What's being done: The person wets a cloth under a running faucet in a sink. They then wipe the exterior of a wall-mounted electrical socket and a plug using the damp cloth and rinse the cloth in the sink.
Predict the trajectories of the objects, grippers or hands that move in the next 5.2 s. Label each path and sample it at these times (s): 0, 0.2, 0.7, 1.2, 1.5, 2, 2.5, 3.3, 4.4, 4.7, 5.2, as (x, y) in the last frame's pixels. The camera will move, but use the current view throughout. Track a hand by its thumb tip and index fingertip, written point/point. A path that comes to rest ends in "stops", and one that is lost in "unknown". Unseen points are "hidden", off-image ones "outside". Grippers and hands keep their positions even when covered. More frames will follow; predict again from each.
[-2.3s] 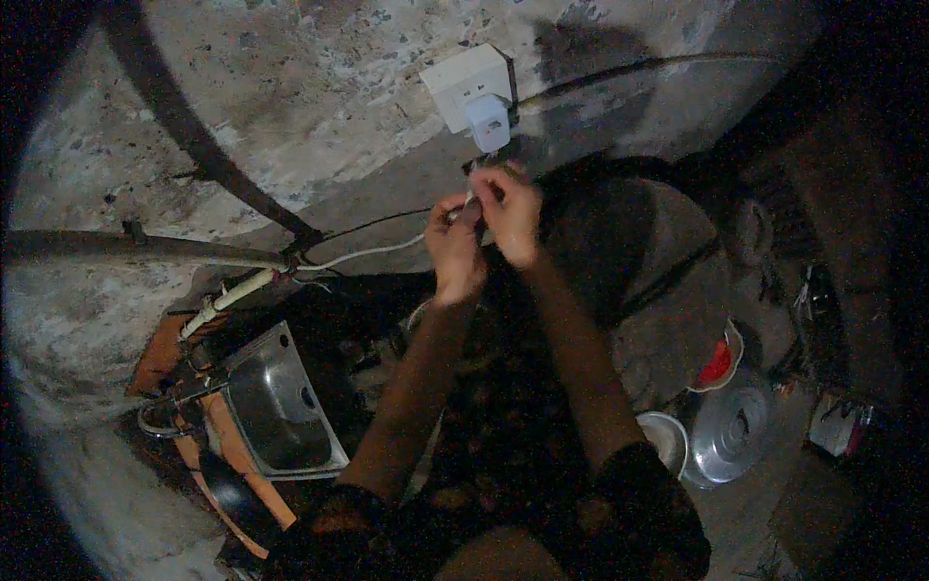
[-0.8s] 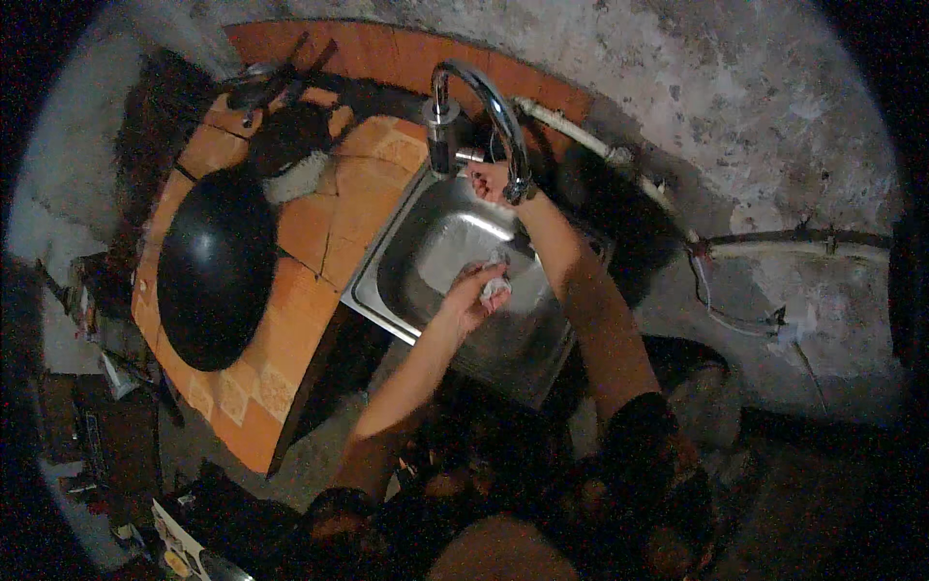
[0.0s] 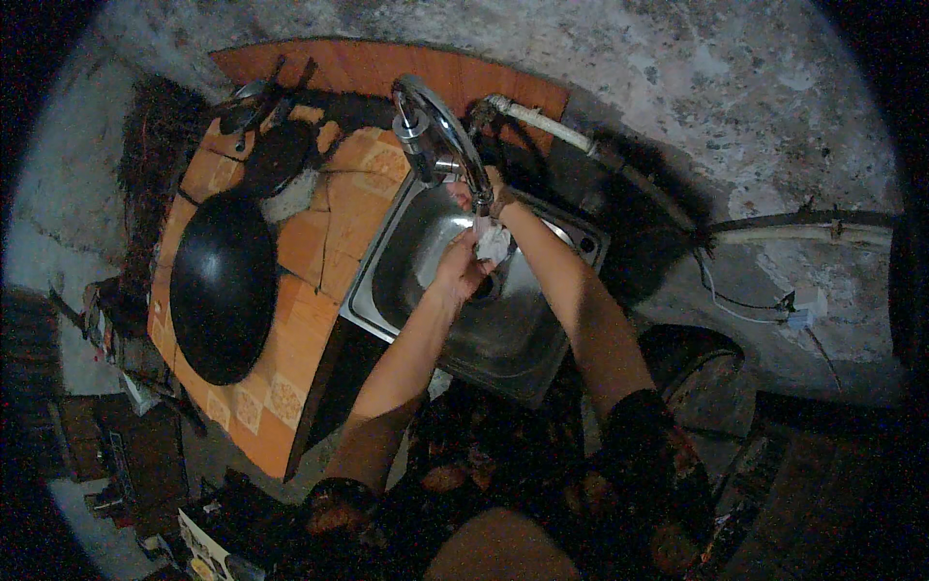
small white cloth: (492, 243) (500, 241) (477, 246) (485, 232) (476, 235) (476, 234) (471, 230) (487, 228) (493, 234) (466, 237) (485, 242)
left hand: (481, 231)/(487, 227) (494, 232)/(496, 224) (466, 242)/(470, 240) (472, 225)/(488, 229) (458, 216)/(478, 223) (463, 221)/(476, 219) (469, 225)/(485, 219) (459, 219)/(471, 214) (477, 214)/(494, 215) (459, 231)/(469, 228) (476, 214)/(493, 227)
right hand: (449, 189)/(456, 189) (469, 184)/(471, 183) (481, 236)/(484, 228) (473, 226)/(486, 235) (467, 231)/(472, 226) (468, 248)/(470, 240) (456, 229)/(469, 234) (500, 218)/(499, 226) (511, 214)/(494, 223) (455, 246)/(461, 248) (494, 220)/(499, 237)

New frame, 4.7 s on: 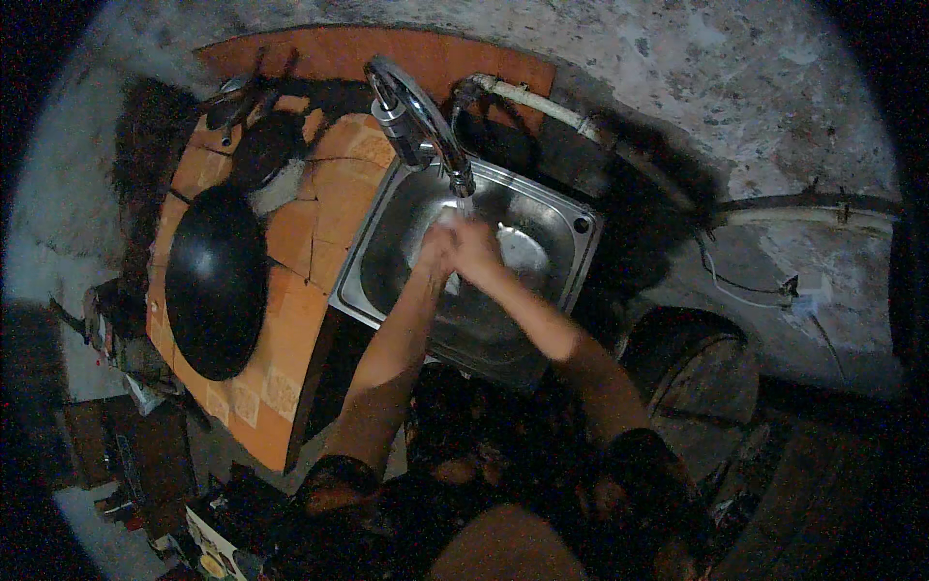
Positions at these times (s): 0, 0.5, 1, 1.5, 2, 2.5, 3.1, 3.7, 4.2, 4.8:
small white cloth: (453, 221) (473, 225) (462, 221) (460, 222) (458, 224) (480, 223) (465, 217) (476, 211) (473, 221) (482, 221)
left hand: (446, 215)/(455, 211) (462, 197)/(481, 209) (453, 212)/(466, 216) (443, 213)/(456, 210) (436, 212)/(452, 215) (460, 211)/(464, 206) (466, 210)/(478, 210) (483, 204)/(481, 199) (469, 218)/(473, 204) (435, 205)/(448, 205)
right hand: (442, 230)/(449, 232) (482, 202)/(489, 220) (437, 237)/(444, 231) (454, 237)/(454, 223) (454, 220)/(464, 227) (505, 202)/(492, 210) (455, 216)/(462, 222) (482, 198)/(467, 198) (470, 211)/(472, 206) (480, 212)/(487, 209)

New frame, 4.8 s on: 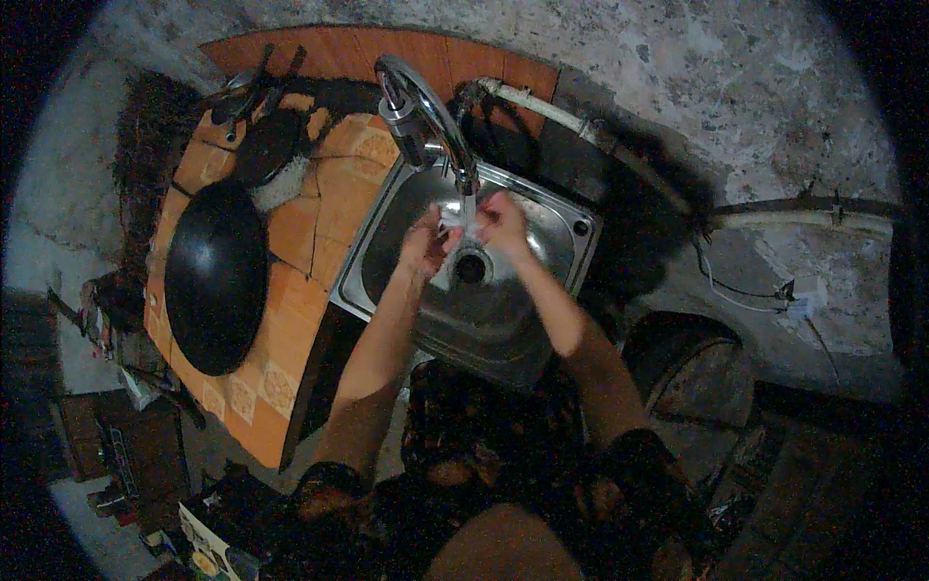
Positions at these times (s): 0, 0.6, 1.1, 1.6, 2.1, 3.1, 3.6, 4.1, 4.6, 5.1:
small white cloth: (478, 222) (465, 216) (462, 229) (467, 209) (474, 249) (487, 279) (501, 277) (544, 294) (608, 364) (600, 303)
left hand: (431, 207)/(444, 207) (448, 208)/(464, 216) (431, 190)/(423, 181) (434, 168)/(440, 165) (475, 234)/(500, 238) (480, 255)/(485, 265) (503, 279)/(508, 271) (519, 281)/(526, 276) (628, 341)/(629, 312) (587, 292)/(585, 280)
right hand: (476, 214)/(482, 211) (463, 210)/(466, 204) (472, 206)/(457, 201) (475, 195)/(465, 185) (473, 239)/(486, 211) (481, 304)/(492, 279) (512, 282)/(515, 276) (584, 308)/(577, 299) (646, 328)/(633, 324) (626, 268)/(611, 275)

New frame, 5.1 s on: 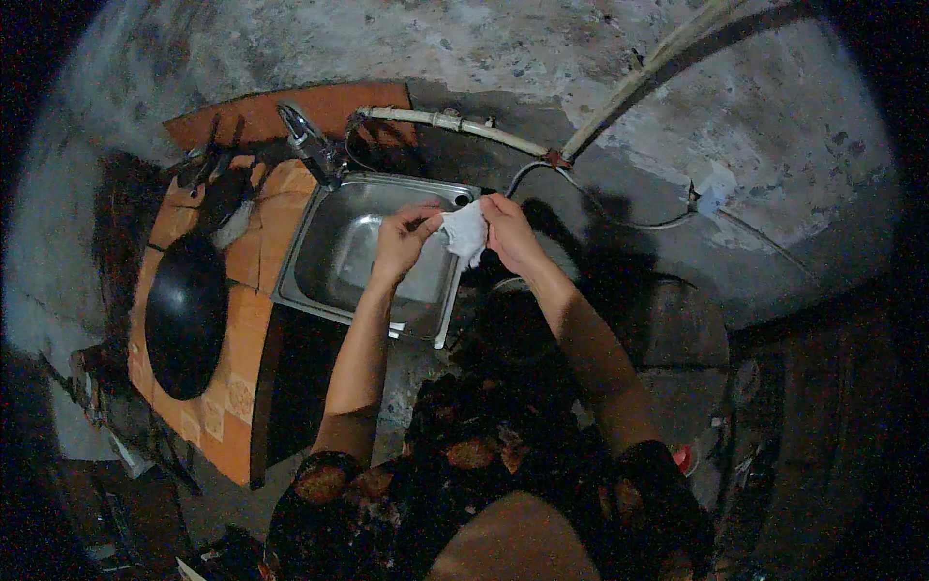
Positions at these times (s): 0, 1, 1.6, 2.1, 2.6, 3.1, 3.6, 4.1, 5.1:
small white cloth: (464, 231) (473, 232) (752, 209) (708, 170) (705, 159) (718, 168) (729, 175) (719, 191) (699, 220)
left hand: (439, 216)/(441, 211) (453, 204)/(452, 205) (581, 252)/(581, 254) (606, 254)/(600, 258) (592, 253)/(590, 259) (586, 256)/(582, 263) (580, 257)/(575, 261) (600, 256)/(594, 264) (693, 211)/(691, 208)
right hand: (481, 199)/(473, 211) (490, 229)/(486, 227) (753, 222)/(750, 218) (708, 188)/(708, 175) (704, 177)/(705, 167) (709, 177)/(711, 173) (728, 184)/(725, 182) (719, 196)/(715, 196) (715, 222)/(717, 211)

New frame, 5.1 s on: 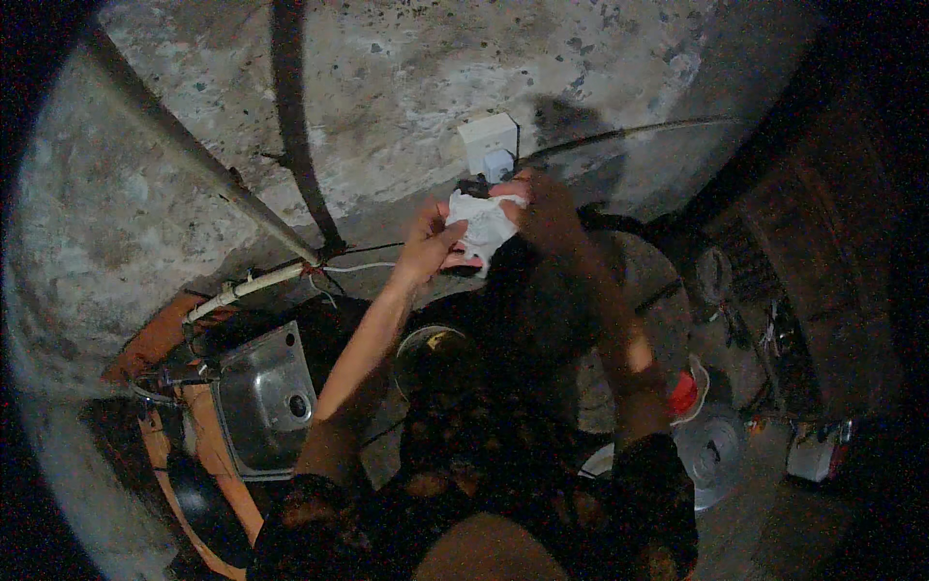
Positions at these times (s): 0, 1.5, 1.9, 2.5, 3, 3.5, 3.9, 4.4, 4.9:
small white cloth: (480, 225) (448, 163) (484, 126) (481, 223) (512, 182) (520, 143) (535, 146) (522, 142) (501, 167)
left hand: (464, 224)/(465, 217) (460, 185)/(457, 185) (482, 149)/(486, 131) (472, 218)/(468, 211) (480, 258)/(476, 231) (424, 310)/(424, 299) (426, 303)/(427, 293) (402, 320)/(404, 312) (419, 321)/(422, 310)
right hand: (503, 212)/(501, 192) (536, 308)/(534, 308) (547, 302)/(547, 300) (495, 255)/(493, 238) (518, 188)/(517, 180) (525, 161)/(516, 150) (542, 157)/(538, 149) (526, 155)/(518, 147) (514, 172)/(507, 163)

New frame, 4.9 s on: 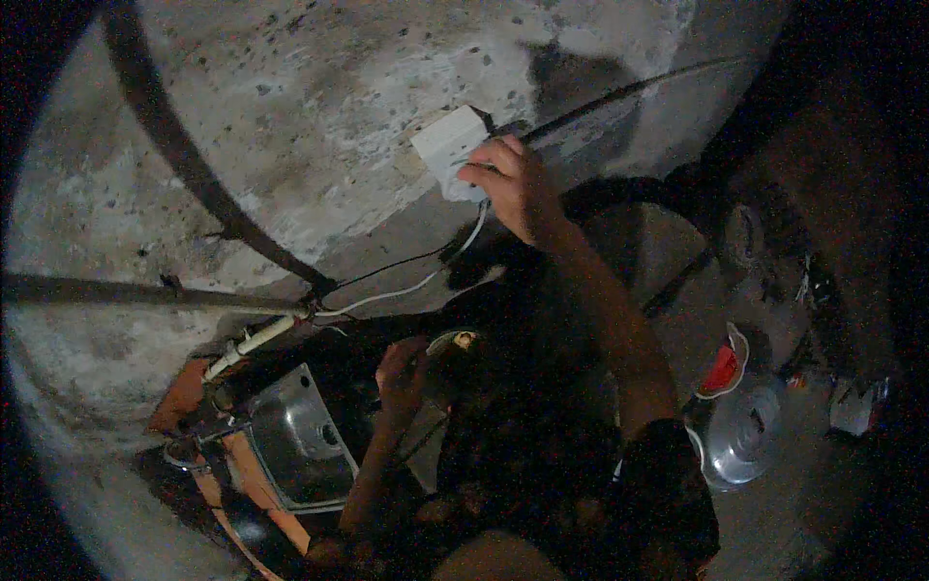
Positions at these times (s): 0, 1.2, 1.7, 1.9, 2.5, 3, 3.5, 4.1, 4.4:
small white cloth: (472, 174) (485, 180) (479, 200) (466, 214) (468, 153) (439, 284) (421, 155) (423, 159) (418, 193)
left hand: (420, 359)/(420, 347) (443, 360)/(446, 350) (438, 365)/(441, 354) (433, 369)/(435, 359) (428, 372)/(431, 362) (423, 292)/(431, 280) (418, 170)/(413, 151) (437, 192)/(439, 157) (428, 209)/(424, 194)
right hand: (488, 176)/(477, 167) (497, 186)/(496, 176) (489, 197)/(492, 189) (477, 218)/(479, 208) (462, 176)/(458, 166) (445, 274)/(442, 265) (515, 303)/(513, 296) (547, 304)/(544, 300) (555, 312)/(555, 305)

